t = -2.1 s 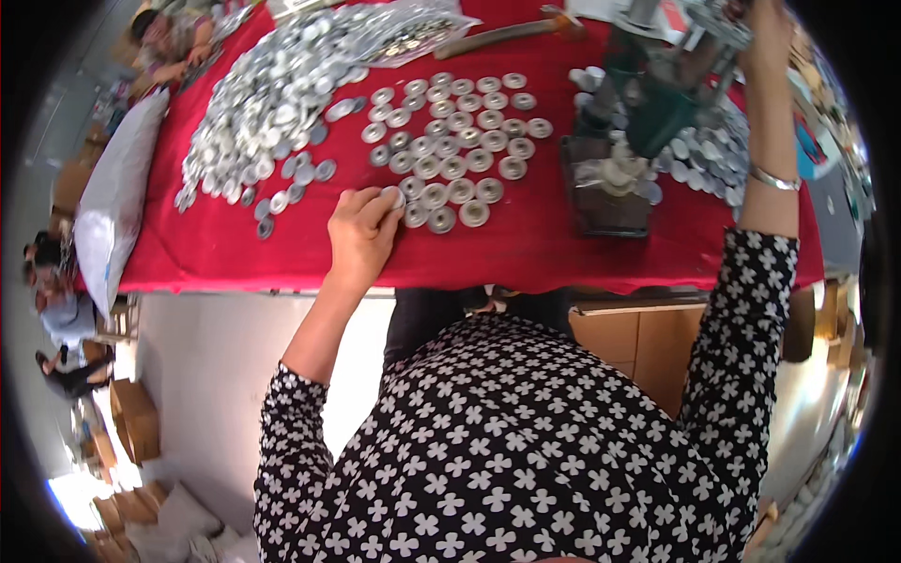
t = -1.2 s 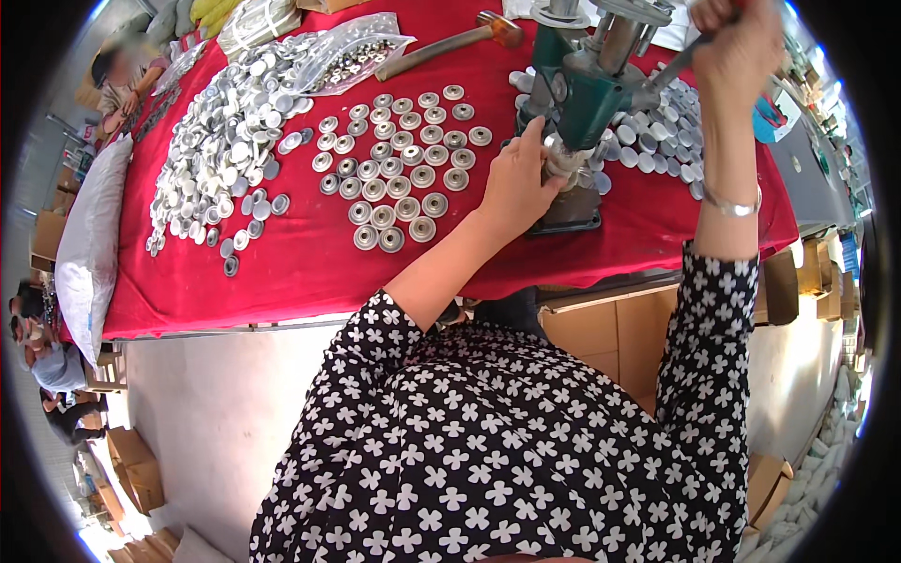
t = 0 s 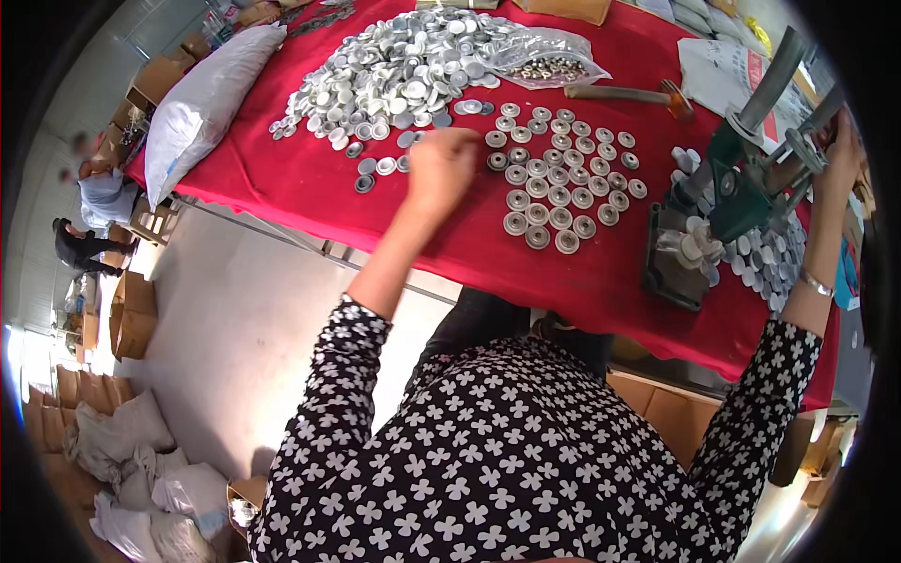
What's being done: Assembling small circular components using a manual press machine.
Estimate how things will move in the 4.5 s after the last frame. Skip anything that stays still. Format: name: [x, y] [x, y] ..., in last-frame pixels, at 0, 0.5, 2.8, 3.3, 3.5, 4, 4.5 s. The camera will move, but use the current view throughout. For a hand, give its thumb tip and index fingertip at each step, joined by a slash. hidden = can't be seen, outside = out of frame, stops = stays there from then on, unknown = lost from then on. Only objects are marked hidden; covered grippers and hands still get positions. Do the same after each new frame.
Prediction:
press lever with red grip: [821, 118] [822, 118] hidden hidden [800, 187] [796, 187] [822, 267]
round silver button cap: hidden hidden [496, 161] [493, 155] [581, 191] [686, 242] hidden
left hand: [468, 142]/[470, 132] [427, 107]/[438, 99] [493, 170]/[497, 153] [497, 166]/[503, 151] [573, 203]/[581, 169] [678, 260]/[690, 198] [680, 257]/[686, 190]

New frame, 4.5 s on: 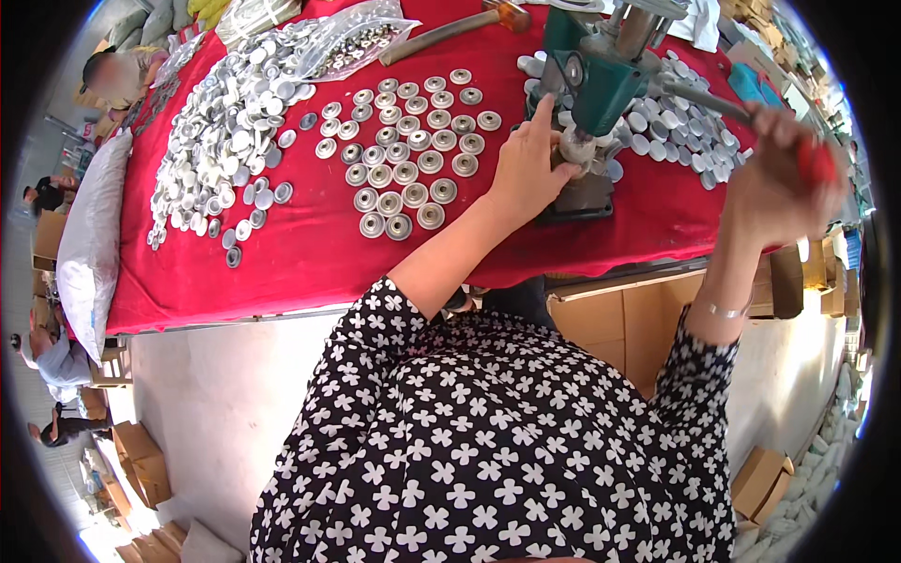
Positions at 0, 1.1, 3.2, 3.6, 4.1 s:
press lever with red grip: [739, 115] [715, 156] hidden hidden [672, 33]
left hand: [567, 169]/[542, 98] [549, 168]/[537, 105] [328, 149]/[324, 140] [332, 149]/[328, 142] [333, 148]/[330, 146]
right hand: [822, 182]/[805, 136] [764, 255]/[762, 213] unknown

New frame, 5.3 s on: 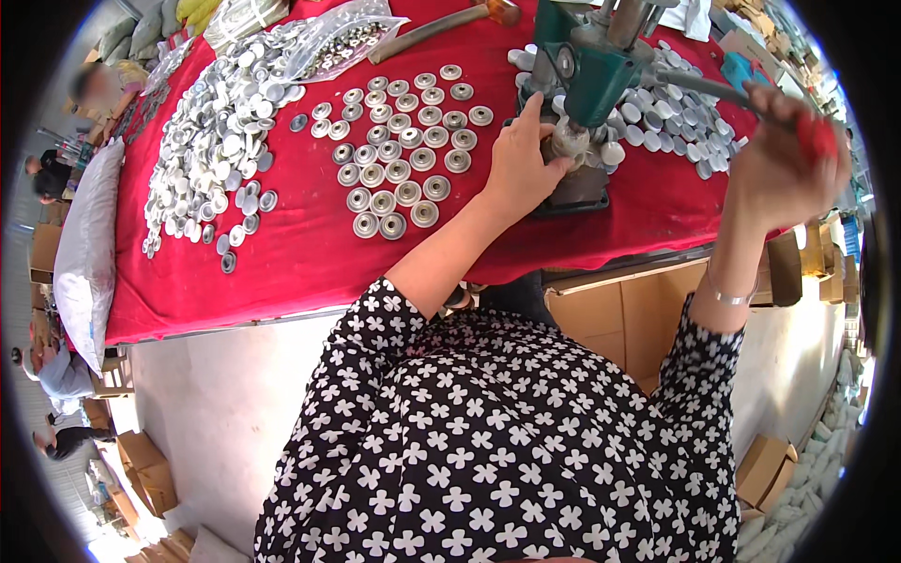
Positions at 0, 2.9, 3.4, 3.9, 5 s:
press lever with red grip: [739, 99] hidden hidden hidden [729, 114]
round grey button cap: [298, 122] [317, 181] [324, 128] [320, 128] hidden
left hand: [565, 162]/[537, 93] [319, 191]/[317, 167] [325, 130]/[319, 116] [322, 134]/[322, 120] [555, 161]/[528, 95]

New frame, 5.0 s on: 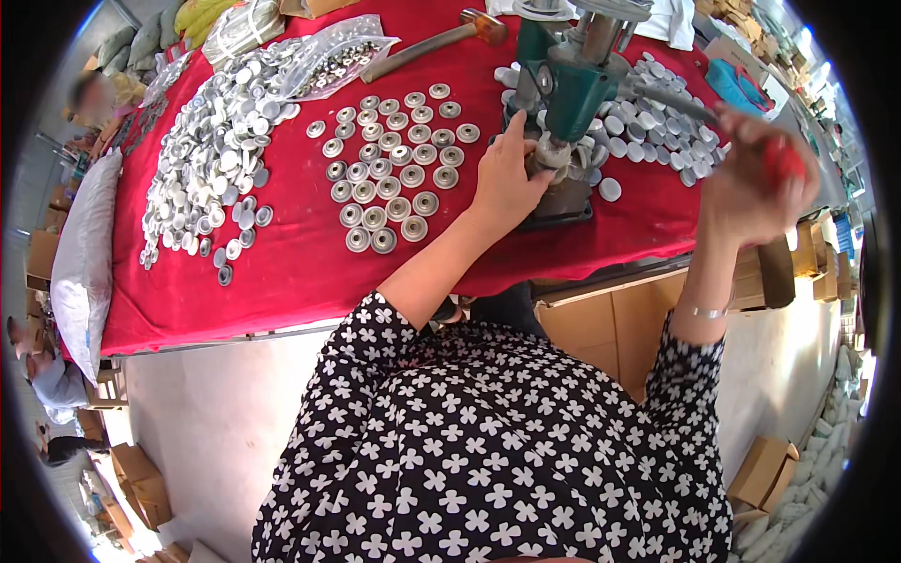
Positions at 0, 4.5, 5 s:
left hand: [546, 175]/[520, 111] [375, 247]/[373, 225] [371, 249]/[368, 225]

